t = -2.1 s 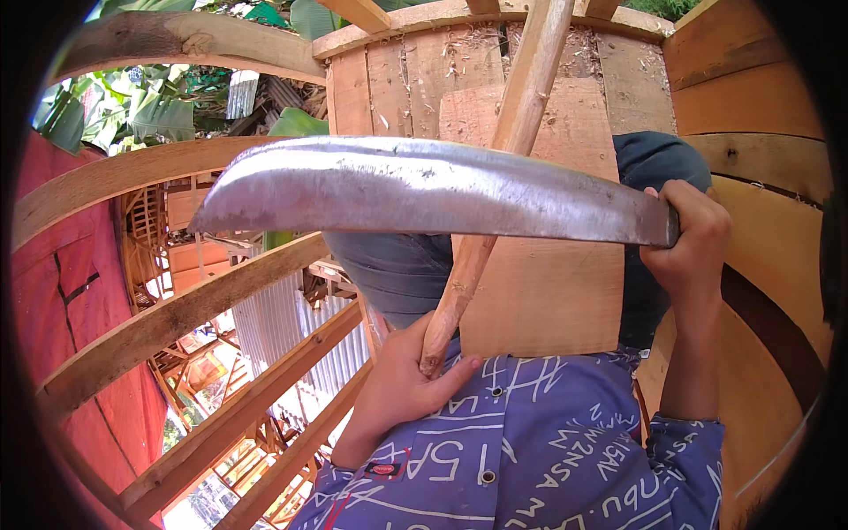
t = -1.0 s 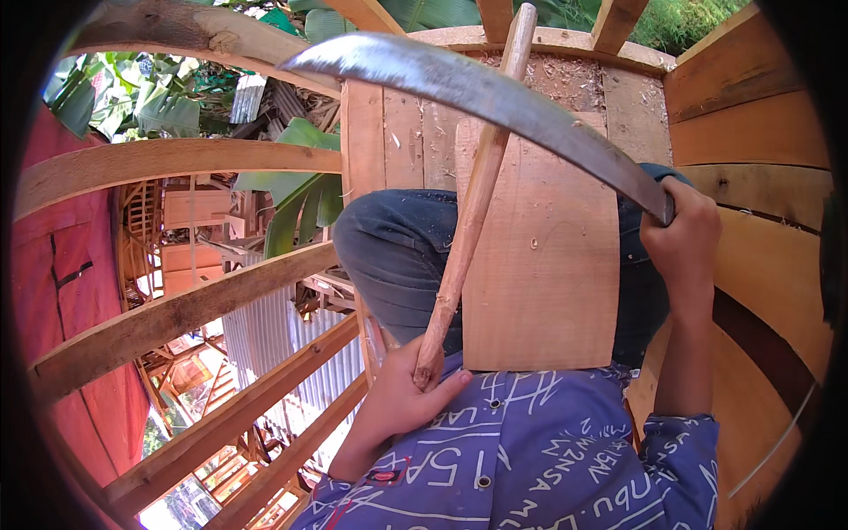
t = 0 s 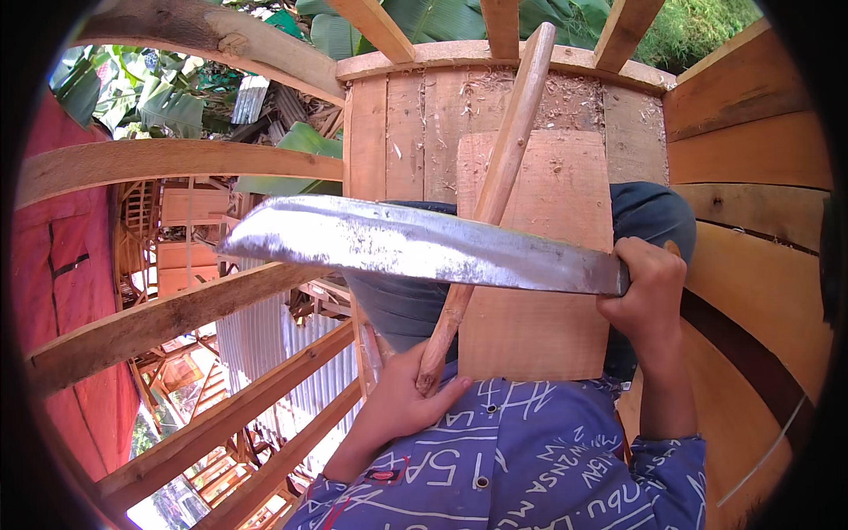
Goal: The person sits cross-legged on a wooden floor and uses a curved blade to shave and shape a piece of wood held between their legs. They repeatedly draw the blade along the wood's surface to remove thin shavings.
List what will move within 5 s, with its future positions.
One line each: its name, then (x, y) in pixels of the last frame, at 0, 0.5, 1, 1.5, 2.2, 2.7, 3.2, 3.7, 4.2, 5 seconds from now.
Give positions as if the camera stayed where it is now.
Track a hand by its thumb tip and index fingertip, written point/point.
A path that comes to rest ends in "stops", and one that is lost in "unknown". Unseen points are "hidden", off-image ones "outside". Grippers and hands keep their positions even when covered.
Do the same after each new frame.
large curved steel machete: (444, 248) (494, 158) (444, 233) (548, 63) (615, 106) (607, 131) (589, 118) (594, 111) (609, 131) (456, 235)
long carved wooden stick: (496, 192) (500, 205) (504, 192) (489, 184) (505, 208) (511, 246) (508, 246) (515, 243) (508, 234) (508, 217)
left hand: (472, 382)/(435, 382) (473, 384)/(435, 383) (478, 391)/(437, 388) (462, 399)/(429, 393) (440, 371)/(428, 369) (441, 342)/(443, 374) (436, 336)/(435, 365) (429, 333)/(426, 364) (443, 338)/(432, 364) (448, 341)/(436, 366)
right hand: (612, 270)/(621, 262) (641, 233)/(653, 233) (624, 253)/(634, 250) (655, 193)/(661, 189) (665, 220)/(676, 237) (652, 245)/(668, 262) (654, 241)/(670, 257) (652, 225)/(670, 237) (650, 234)/(665, 235) (600, 276)/(602, 264)

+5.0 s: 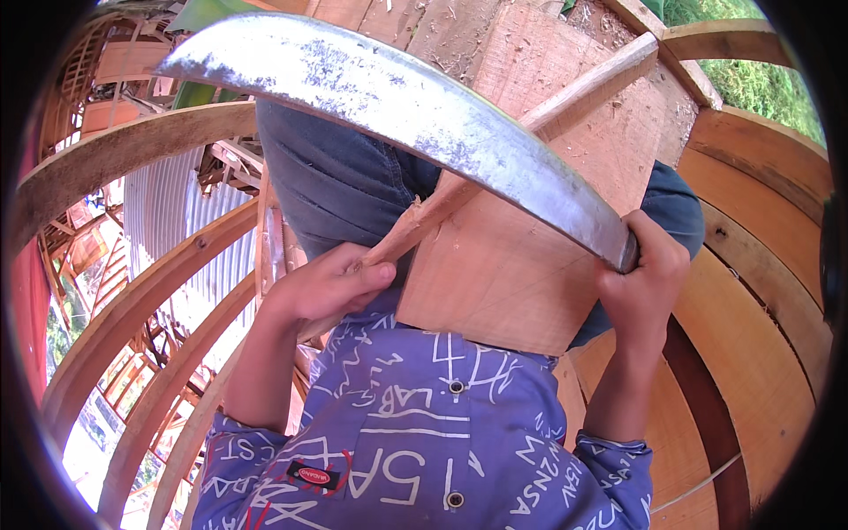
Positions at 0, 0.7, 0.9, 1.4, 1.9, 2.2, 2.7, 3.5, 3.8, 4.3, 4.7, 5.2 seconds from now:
large curved steel machete: (444, 122) (708, 77) (695, 82) (593, 82) (686, 79) (677, 82) (522, 89) (676, 93) (541, 97) (626, 88) (610, 95) (631, 90)
long carved wooden stick: (530, 129) (519, 154) (512, 155) (518, 155) (519, 151) (509, 146) (497, 146) (516, 149) (506, 146) (509, 142) (506, 140) (515, 137)
left hand: (397, 269)/(368, 296) (403, 268)/(390, 297) (402, 268)/(384, 299) (403, 267)/(372, 298) (397, 272)/(373, 301) (394, 269)/(371, 301) (401, 272)/(387, 298) (405, 269)/(384, 299) (402, 266)/(377, 300) (404, 261)/(379, 292) (399, 257)/(371, 287) (405, 251)/(374, 282)
right hand: (613, 251)/(625, 240) (712, 212)/(720, 218) (699, 206)/(708, 218) (668, 203)/(678, 206) (696, 203)/(701, 216) (677, 206)/(682, 229) (639, 238)/(650, 234) (689, 225)/(694, 238) (651, 227)/(660, 218) (671, 204)/(679, 207) (664, 219)/(670, 216) (665, 215)/(671, 217)

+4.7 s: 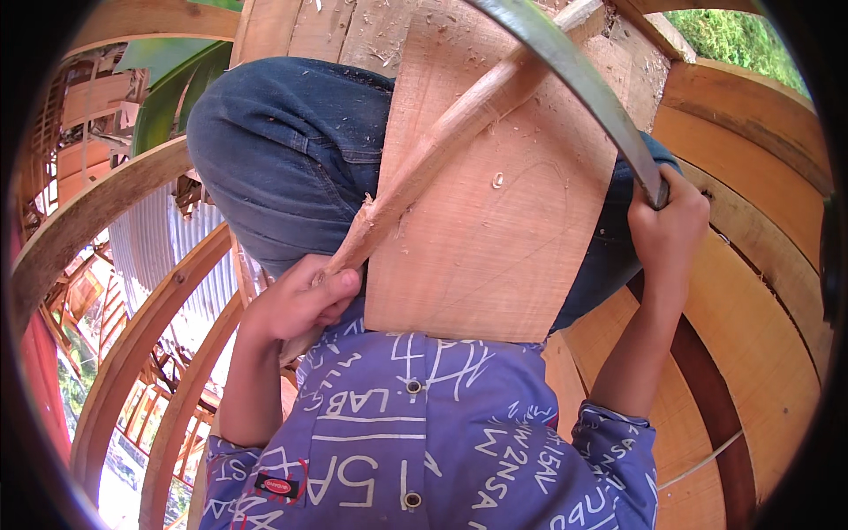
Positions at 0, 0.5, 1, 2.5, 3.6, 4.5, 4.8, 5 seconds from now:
large curved steel machete: (567, 60) (590, 52) (548, 57) (569, 49) (487, 76) (454, 95) (579, 53) (457, 80)
long carved wooden stick: (453, 127) (462, 123) (453, 125) (458, 117) (423, 117) (433, 142) (438, 126) (435, 136)
left hand: (355, 271)/(339, 300) (361, 264)/(340, 295) (359, 267)/(341, 298) (367, 267)/(355, 300) (333, 278)/(310, 279) stops
right hand: (641, 188)/(648, 183) (642, 184)/(649, 184) (646, 185)/(652, 191) (647, 193)/(653, 195) (623, 218)/(639, 212) (635, 212)/(647, 205) (642, 197)/(652, 198) (627, 207)/(638, 204)

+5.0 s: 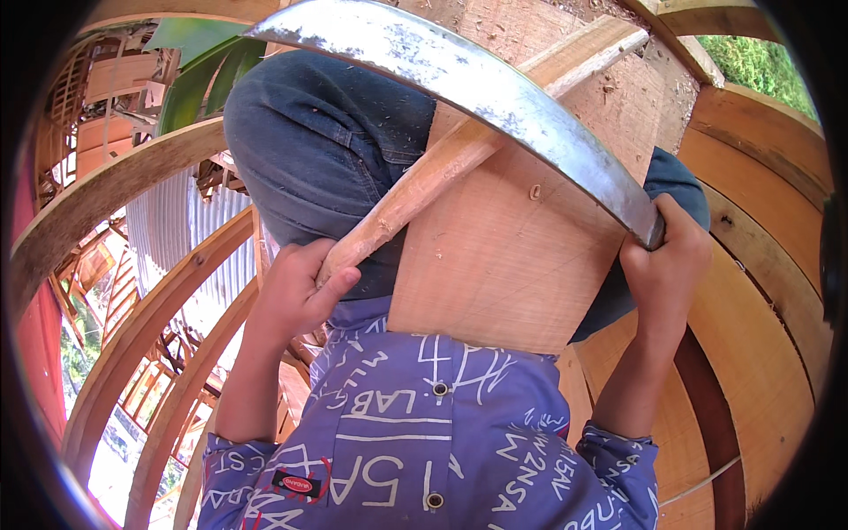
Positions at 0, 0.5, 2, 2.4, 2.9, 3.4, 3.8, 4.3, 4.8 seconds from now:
large curved steel machete: (493, 90) (502, 91) (516, 82) (597, 69) (559, 74) (671, 79) (654, 77) (627, 78) (690, 67)
long carved wooden stick: (469, 143) (472, 139) (467, 129) (463, 121) (460, 122) (448, 105) (445, 109) (445, 116) (467, 125)
left hand: (359, 273)/(337, 273) (359, 273)/(336, 273) (356, 264)/(333, 275) (349, 262)/(332, 276) (346, 263)/(326, 280) (338, 267)/(326, 277) (347, 260)/(329, 279) (348, 264)/(327, 283) (364, 266)/(338, 277)
right hand: (648, 226)/(660, 224) (650, 229)/(661, 232) (648, 233)/(658, 229) (668, 217)/(675, 224) (668, 213)/(675, 216) (676, 202)/(685, 229) (666, 203)/(676, 223) (662, 200)/(669, 205) (674, 205)/(682, 231)

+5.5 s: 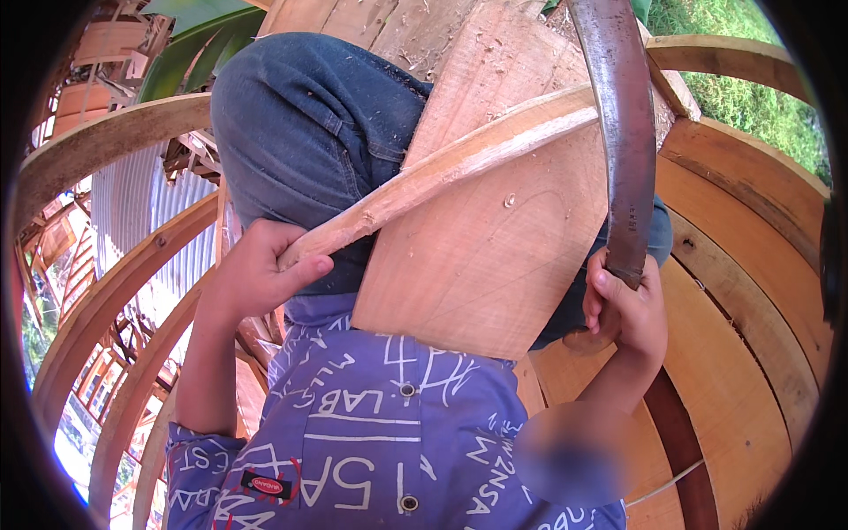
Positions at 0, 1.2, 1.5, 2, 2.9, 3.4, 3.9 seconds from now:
large curved steel machete: (625, 113) (635, 117) (649, 124) (626, 128) (638, 125) (626, 141) (642, 145)
right hand: (595, 268)/(597, 280) (592, 273)/(604, 264) (600, 281)/(611, 269) (581, 291)/(591, 274) (588, 294)/(602, 268) (584, 302)/(598, 271) (594, 311)/(608, 283)

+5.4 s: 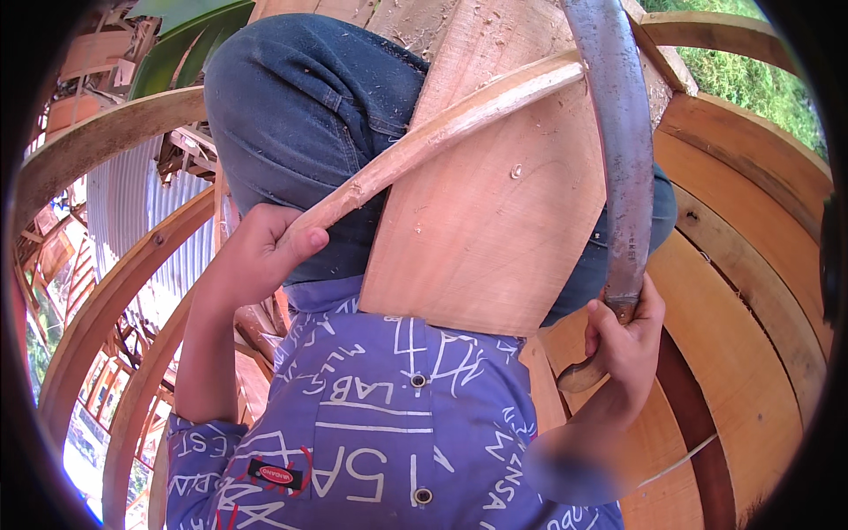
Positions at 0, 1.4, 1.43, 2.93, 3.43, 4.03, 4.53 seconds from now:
large curved steel machete: (625, 130) (653, 132) (650, 130) (576, 117) (585, 117) (521, 88) (428, 91)
long carved wooden stick: (450, 125) (447, 125) (447, 123) (446, 122) (447, 122) (445, 131) (469, 164)
left hand: (330, 232)/(291, 259) (332, 230)/(296, 258) (332, 230)/(297, 259) (332, 233)/(296, 260) (337, 232)/(299, 259) (334, 241)/(292, 263) (333, 278)/(295, 287)
right hand: (597, 299)/(607, 276) (600, 304)/(608, 276) (600, 301)/(610, 273) (570, 301)/(576, 264) (561, 300)/(566, 267) (545, 244)/(556, 223) (558, 235)/(579, 214)

